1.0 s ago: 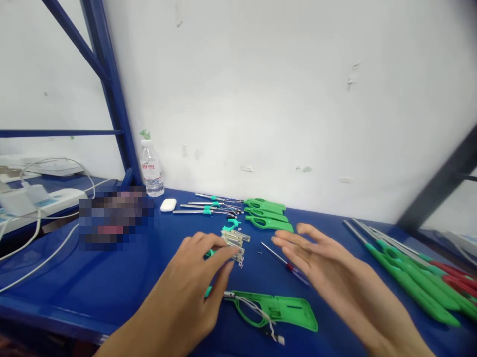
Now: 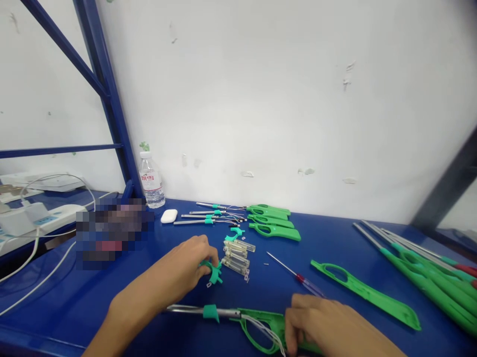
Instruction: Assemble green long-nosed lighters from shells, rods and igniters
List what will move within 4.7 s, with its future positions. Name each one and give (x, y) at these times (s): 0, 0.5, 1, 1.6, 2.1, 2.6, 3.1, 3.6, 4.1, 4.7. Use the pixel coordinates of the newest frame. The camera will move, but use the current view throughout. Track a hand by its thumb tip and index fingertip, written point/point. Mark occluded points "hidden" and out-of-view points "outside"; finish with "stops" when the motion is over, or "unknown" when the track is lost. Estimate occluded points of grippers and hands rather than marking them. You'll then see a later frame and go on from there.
metal rod with teal collar and wires: (213, 312) (213, 312) (184, 305) (188, 303) (191, 302) (209, 301) (211, 299) (216, 294) (213, 297) (208, 293)
teal plastic trigger: (214, 273) (238, 279) (261, 315) (261, 323) (263, 327) (262, 330) (263, 333) (267, 328) (268, 331) (266, 327)
left hand: (203, 267)/(215, 272) (228, 274)/(230, 285) (238, 317)/(260, 328) (244, 318)/(260, 318) (248, 324)/(259, 320) (253, 333)/(263, 323) (236, 320)/(261, 314) (243, 320)/(260, 327) (241, 323)/(259, 325) (239, 308)/(263, 315)
right hand: outside (287, 334)/(290, 346) (284, 327)/(286, 337) (283, 328)/(284, 334) (286, 327)/(286, 334) (285, 327)/(286, 333) (285, 336)/(287, 345) (285, 335)/(285, 342) (282, 341)/(283, 349) (286, 335)/(283, 341)

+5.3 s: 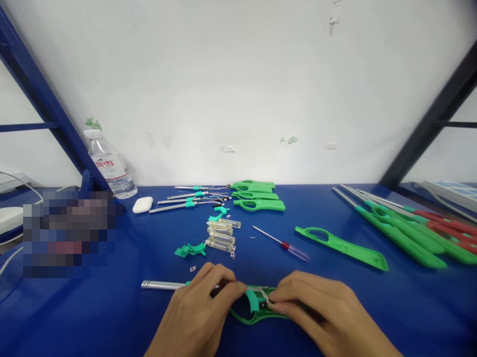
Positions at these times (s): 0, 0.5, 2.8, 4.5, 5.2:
metal rod with teal collar and wires: (183, 286) (184, 286) hidden (179, 295) (180, 294)
left hand: (221, 286)/(246, 290) (246, 307)/(249, 292) unknown
right hand: (273, 304)/(270, 310) (271, 304)/(279, 316) (268, 304)/(275, 310) unknown

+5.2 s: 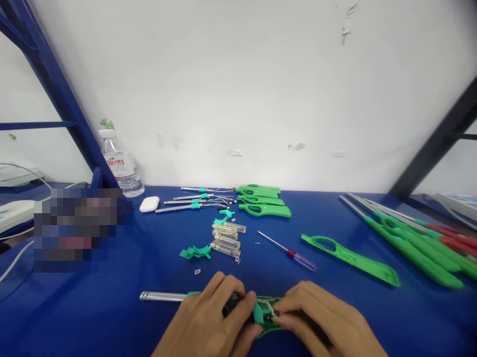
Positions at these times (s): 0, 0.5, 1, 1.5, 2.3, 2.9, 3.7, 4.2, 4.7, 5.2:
metal rod with teal collar and wires: (186, 297) (186, 297) (185, 297) (184, 299) (182, 299) (183, 299) (184, 300) (185, 299) (197, 303) (197, 303)
left hand: (254, 318)/(258, 299) (253, 314)/(255, 304) (249, 319)/(255, 311) (251, 324)/(256, 315) (255, 318)/(258, 302) (245, 315)/(261, 295) (237, 311)/(259, 301) (233, 316)/(256, 306) (198, 241)/(209, 248) (188, 262)/(200, 267)

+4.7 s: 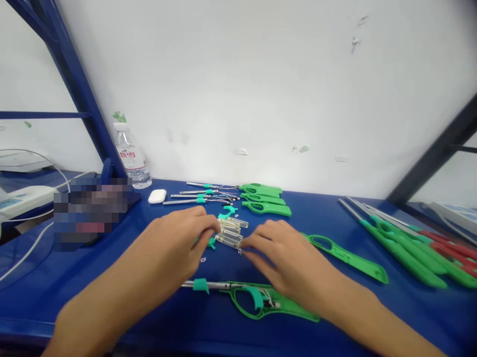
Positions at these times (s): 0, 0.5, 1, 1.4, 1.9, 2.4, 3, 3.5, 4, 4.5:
clear plastic fuel tank: (229, 241) (223, 239) (274, 224) (278, 222) (277, 226) (276, 228) (273, 229) (271, 234) (269, 237) (275, 237)
small white plastic valve lever: (203, 260) (203, 260) (203, 260) (203, 260) (203, 260) (202, 263) hidden hidden hidden (254, 236)
left hand: (207, 231)/(216, 238) (195, 250)/(206, 256) (197, 254)/(203, 265) (192, 259)/(199, 260) (189, 256)/(196, 263) (193, 259)/(197, 266) (197, 256)/(205, 265) (198, 257)/(206, 262) (226, 240)/(225, 253) (257, 232)/(254, 241)
right hand: (245, 253)/(241, 253) (227, 242)/(233, 244) (280, 229)/(279, 220) (283, 229)/(278, 228) (281, 232)/(279, 235) (281, 233)/(277, 235) (279, 236)/(275, 236) (277, 238)/(271, 237) (273, 244)/(267, 233) (274, 239)/(266, 237)

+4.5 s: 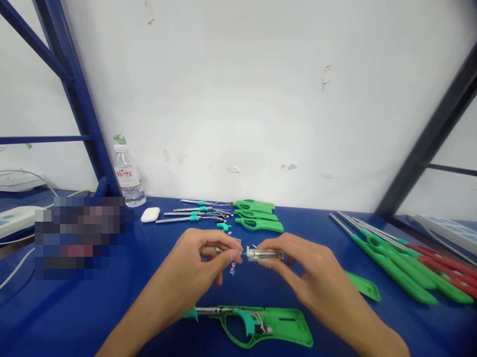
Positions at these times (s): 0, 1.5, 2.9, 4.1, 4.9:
clear plastic fuel tank: (265, 255) (252, 255) (257, 256) stops
left hand: (246, 250)/(244, 259) (252, 253)/(212, 256) (259, 251)/(242, 254) (258, 247)/(261, 247) (257, 245)/(259, 249)
right hand: (264, 257)/(256, 255) (272, 254)/(245, 243) (273, 257)/(252, 245) (264, 262)/(254, 253) (264, 264)/(253, 253)

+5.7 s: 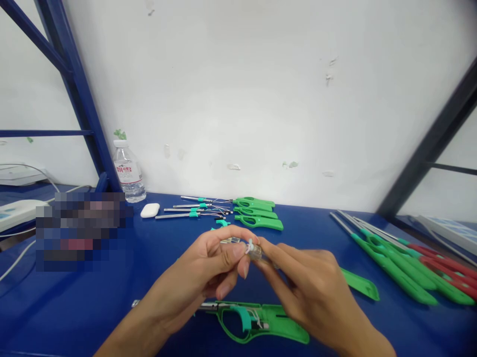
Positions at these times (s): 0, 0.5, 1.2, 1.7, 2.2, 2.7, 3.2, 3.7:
left hand: (257, 242)/(259, 246) (256, 242)/(260, 247) (240, 221)/(230, 245) (246, 226)/(233, 262) (255, 237)/(244, 268) (259, 246)/(247, 263) (256, 240)/(247, 257) (256, 244)/(247, 258)

